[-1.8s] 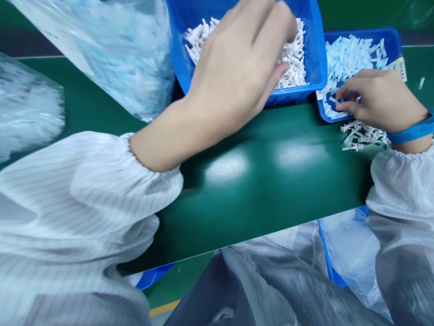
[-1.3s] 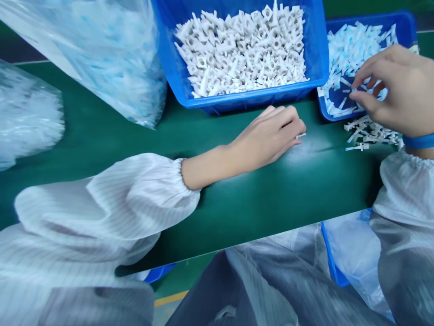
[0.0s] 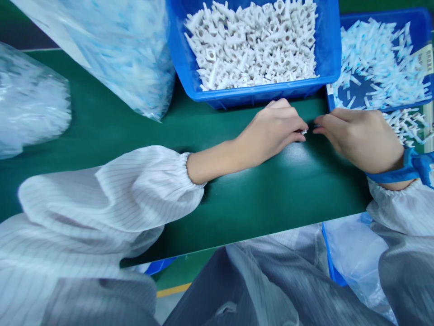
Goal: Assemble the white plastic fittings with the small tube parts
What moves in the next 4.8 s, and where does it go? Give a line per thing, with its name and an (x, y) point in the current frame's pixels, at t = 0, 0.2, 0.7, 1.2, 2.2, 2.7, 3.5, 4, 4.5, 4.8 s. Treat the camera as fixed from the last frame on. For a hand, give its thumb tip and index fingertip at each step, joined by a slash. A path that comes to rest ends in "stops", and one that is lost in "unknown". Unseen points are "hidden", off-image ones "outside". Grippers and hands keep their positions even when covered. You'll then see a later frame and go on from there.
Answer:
small light-blue tube: hidden hidden hidden hidden hidden hidden hidden (349, 93) (360, 107) (321, 139)
left hand: (302, 134)/(303, 132) (303, 138)/(305, 134) (306, 136)/(304, 137) (306, 135)/(300, 142) (309, 135)/(305, 138) (298, 99)/(309, 106) (257, 12)/outside (307, 139)/(311, 136) (306, 143)/(310, 136) (304, 139)/(308, 141)
right hand: (315, 127)/(314, 131) (315, 129)/(311, 131) (311, 132)/(302, 139) (310, 126)/(302, 141) (323, 125)/(307, 138) (322, 125)/(310, 135) (349, 102)/(357, 89) (347, 96)/(340, 88) (338, 121)/(338, 115) (314, 142)/(311, 146)

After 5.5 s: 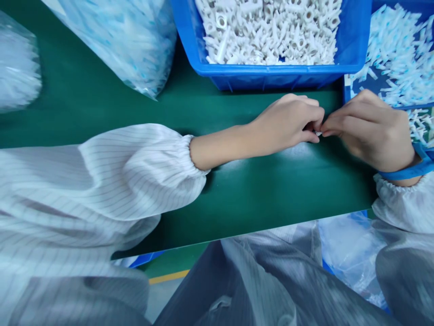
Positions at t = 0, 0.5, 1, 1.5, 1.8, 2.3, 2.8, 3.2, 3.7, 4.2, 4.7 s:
white plastic fitting: (318, 133) (316, 134) (315, 134) (314, 134) (313, 134) (368, 128) hidden hidden hidden hidden hidden
small light-blue tube: hidden hidden hidden hidden hidden hidden hidden hidden hidden (381, 92) (343, 123)
left hand: (314, 133)/(314, 136) (310, 135)/(305, 141) (317, 136)/(308, 139) (318, 134)/(308, 136) (307, 117)/(303, 126) unknown
right hand: (330, 127)/(317, 136) (324, 129)/(313, 137) (333, 124)/(320, 136) (323, 125)/(316, 134) (321, 124)/(315, 134) (375, 136)/(369, 128) (356, 99)/(355, 100) (348, 100)/(354, 105) (369, 101)/(360, 103) (365, 92)/(367, 99) (339, 128)/(337, 131)

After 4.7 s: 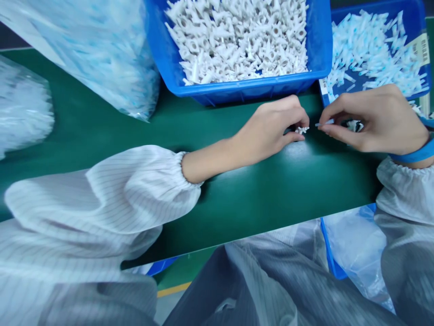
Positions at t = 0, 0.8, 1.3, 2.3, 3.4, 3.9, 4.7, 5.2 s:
left hand: (299, 134)/(304, 131) (301, 137)/(299, 135) (298, 138)/(293, 140) (302, 136)/(294, 140) (272, 44)/(259, 55) unknown
right hand: (323, 128)/(321, 131) (305, 130)/(299, 140) (318, 124)/(298, 136) (316, 125)/(299, 137) unknown

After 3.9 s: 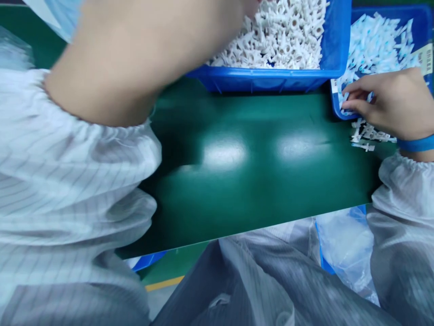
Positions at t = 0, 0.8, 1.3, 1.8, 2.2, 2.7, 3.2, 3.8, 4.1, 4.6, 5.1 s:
white plastic fitting: hidden hidden (310, 135) (312, 133) (312, 133) (312, 133) (310, 134) (308, 135) (306, 135) (335, 147) hidden
small light-blue tube: hidden hidden (323, 132) (324, 130) (321, 128) (321, 128) hidden hidden hidden (348, 136) hidden
right hand: (333, 101)/(337, 101) (352, 91)/(362, 90) (317, 135)/(315, 139) (316, 132)/(313, 137) (316, 128)/(307, 138) (320, 124)/(309, 137) (324, 125)/(304, 139) (323, 126)/(303, 138) (319, 126)/(305, 139) (335, 145)/(343, 149) (385, 61)/(394, 71)

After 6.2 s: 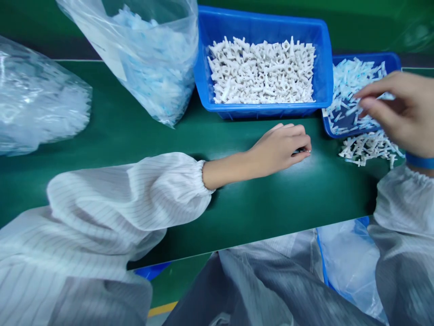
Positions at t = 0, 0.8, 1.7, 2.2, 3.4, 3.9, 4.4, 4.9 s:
right hand: (348, 103)/(345, 104) (322, 138)/(304, 141) (310, 150)/(307, 154) (310, 152)/(306, 154) (313, 149)/(306, 157) (314, 149)/(303, 158) (319, 148)/(302, 156) (321, 147)/(302, 154)

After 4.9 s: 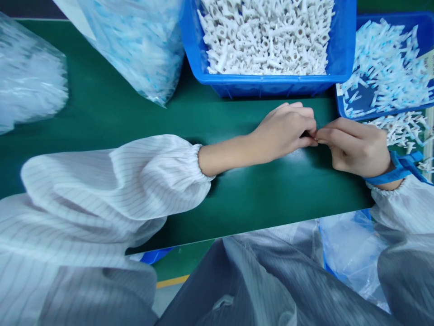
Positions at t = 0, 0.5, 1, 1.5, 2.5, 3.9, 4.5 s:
white plastic fitting: (317, 139) (317, 139) hidden hidden (317, 137) (317, 155) (317, 155)
white plastic fitting: hidden hidden hidden hidden hidden (284, 48) (314, 129)
left hand: (311, 138)/(308, 143) (313, 139)/(311, 141) (309, 135)/(307, 143) (308, 132)/(312, 142) (261, 61)/(268, 35) (266, 49)/(281, 41) (307, 128)/(317, 133)
right hand: (331, 133)/(310, 141) (331, 134)/(311, 140) (330, 134)/(313, 144) (324, 139)/(321, 145) (329, 125)/(322, 135) (350, 83)/(354, 83) (359, 92)/(349, 84)

